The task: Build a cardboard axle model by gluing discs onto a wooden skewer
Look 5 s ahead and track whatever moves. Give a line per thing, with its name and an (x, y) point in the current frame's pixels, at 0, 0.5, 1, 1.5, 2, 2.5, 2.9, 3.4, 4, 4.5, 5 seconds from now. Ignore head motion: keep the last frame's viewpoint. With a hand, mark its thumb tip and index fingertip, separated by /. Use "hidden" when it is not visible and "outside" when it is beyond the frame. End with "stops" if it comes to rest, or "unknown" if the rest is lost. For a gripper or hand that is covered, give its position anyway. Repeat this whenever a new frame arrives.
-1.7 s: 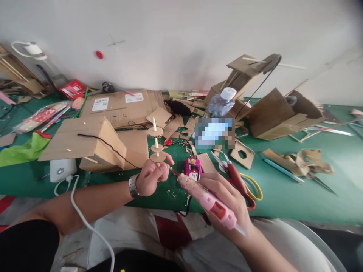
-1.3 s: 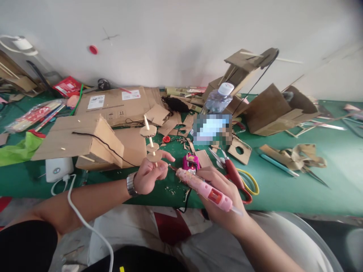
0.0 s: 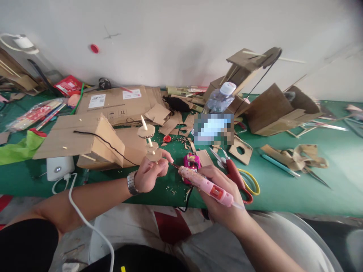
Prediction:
pink hot glue gun: (206, 186) (209, 186) (209, 186) (211, 189) (219, 169) (215, 168) (224, 170) (227, 173) (229, 174) (240, 180) (242, 182)
wooden skewer with cardboard discs: (150, 141) (148, 142) (150, 143) (152, 136) (154, 138) (155, 137) (156, 138) (158, 139) stops
left hand: (165, 159)/(171, 162) (165, 160)/(173, 162) (164, 160)/(173, 163) (167, 155)/(172, 154) (169, 159)/(172, 159) (169, 158)/(172, 158) (169, 159)/(170, 158) (170, 160)/(172, 160) (171, 160)/(174, 161) stops
right hand: (198, 181)/(193, 178) (199, 180)/(193, 176) (200, 181)/(194, 177) (199, 182)/(191, 177) (200, 179)/(200, 177) (211, 177)/(204, 172) (207, 175)/(210, 182) (207, 178)/(212, 183) (206, 182)/(212, 184) (216, 193)/(229, 202) (214, 193)/(228, 202)

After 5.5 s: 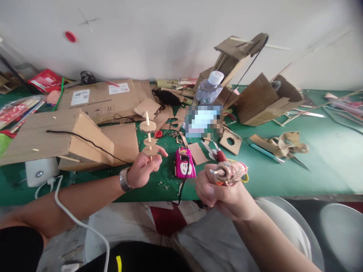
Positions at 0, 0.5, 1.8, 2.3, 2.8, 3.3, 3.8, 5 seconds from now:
pink hot glue gun: (230, 172) hidden (218, 169) (218, 170) (212, 169) (210, 167) (206, 169) (199, 175)

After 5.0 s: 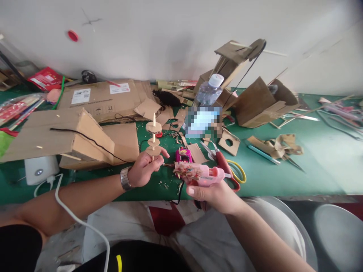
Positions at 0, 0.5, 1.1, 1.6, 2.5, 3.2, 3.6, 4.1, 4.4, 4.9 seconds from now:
pink hot glue gun: (199, 174) (210, 177) (205, 170) (198, 171) (187, 169) (185, 168) (210, 156) (204, 160) (202, 165) (203, 172)
wooden skewer with cardboard discs: (154, 137) (154, 137) (154, 137) (154, 137) (152, 134) (149, 133) (146, 131) (147, 134) (147, 133) (147, 131)
left hand: (165, 157)/(167, 159) (164, 157)/(168, 159) (165, 158)/(167, 160) (165, 157)/(167, 160) (169, 161)/(169, 164) (171, 161)/(162, 165) (166, 156)/(165, 162) (168, 160)/(171, 162) (169, 160)/(168, 162) (167, 156)/(165, 159)
right hand: (186, 190)/(174, 172) (202, 188)/(193, 190) (188, 178)/(187, 175) (184, 177)/(189, 186) (179, 176)/(173, 154) (178, 174)/(170, 155) (197, 160)/(191, 155) (198, 167)/(190, 168) (200, 175)/(195, 185) (195, 186)/(185, 164)

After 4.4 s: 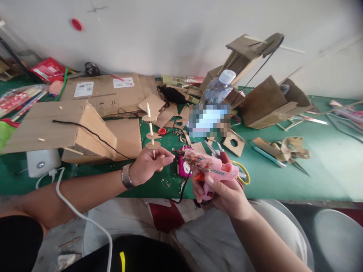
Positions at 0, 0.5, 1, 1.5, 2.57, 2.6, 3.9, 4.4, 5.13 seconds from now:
pink hot glue gun: (209, 165) (209, 173) (208, 174) (194, 178) (195, 179) (195, 179) (197, 159) stops
wooden skewer with cardboard discs: (151, 130) (151, 127) (151, 127) (148, 129) (144, 125) stops
left hand: (174, 159)/(172, 160) (172, 154)/(169, 157) (169, 149)/(169, 156) (164, 150)/(169, 161) (164, 147)/(167, 152) (164, 147)/(167, 152) (166, 155)/(168, 158) (168, 158)/(166, 160) (167, 154)/(164, 158)
right hand: (206, 176)/(200, 185) (201, 187)/(190, 163) (197, 185)/(189, 166) (186, 181)/(183, 177) (188, 183)/(182, 170) (188, 183)/(182, 170) (196, 163)/(199, 171) (196, 165)/(199, 171) (194, 166)/(199, 169)

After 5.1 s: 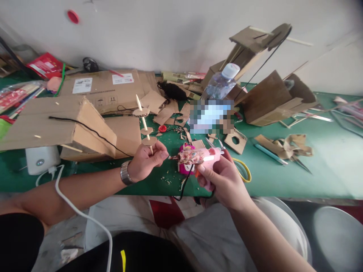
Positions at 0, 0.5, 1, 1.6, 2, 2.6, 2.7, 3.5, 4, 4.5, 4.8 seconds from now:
pink hot glue gun: (200, 157) (207, 157) (220, 166) (229, 160) (268, 144) (251, 145) (242, 145) (234, 142) (250, 146) (235, 137) (235, 135)
wooden skewer with cardboard discs: (145, 124) (146, 122) (147, 123) (146, 122) (148, 122) (151, 125) (151, 124) (152, 125) (153, 126) stops
left hand: (168, 152)/(164, 156) (164, 144)/(162, 150) (166, 143)/(157, 155) (163, 140)/(157, 155) (165, 140)/(159, 155) (167, 143)/(160, 157) (167, 143)/(160, 157) (167, 144)/(160, 158) (167, 144)/(161, 158) (168, 145)/(161, 159) (170, 147)/(161, 159)
right hand: (195, 163)/(201, 166) (202, 164)/(206, 167) (203, 173)/(217, 162) (212, 165)/(224, 154) (252, 148)/(263, 141) (254, 145)/(249, 142) (252, 144)/(243, 142) (241, 140)/(231, 140) (250, 145)/(246, 141) (233, 139)/(230, 133) (231, 139)/(231, 134)

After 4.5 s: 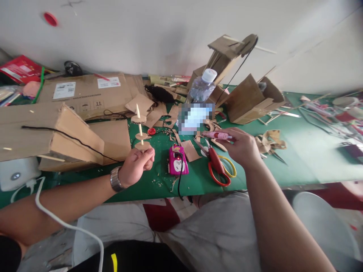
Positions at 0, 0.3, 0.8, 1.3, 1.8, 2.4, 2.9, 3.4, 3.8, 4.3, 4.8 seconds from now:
pink hot glue gun: (219, 136) (219, 133) (231, 137) (218, 145) (198, 157) (188, 166) (184, 171) (185, 169) (186, 169) (195, 165) (221, 152)
left hand: (155, 148)/(150, 162) (157, 149)/(150, 162) (156, 149)/(150, 162) (163, 157)/(161, 153) (164, 156)/(156, 155) (157, 152)/(150, 163) (158, 151)/(150, 159) (158, 150)/(149, 158) (157, 150)/(149, 157) (157, 146)/(151, 152) (159, 147)/(153, 154)
right hand: (217, 138)/(215, 132) (216, 138)/(216, 133) (226, 140)/(226, 135) unknown

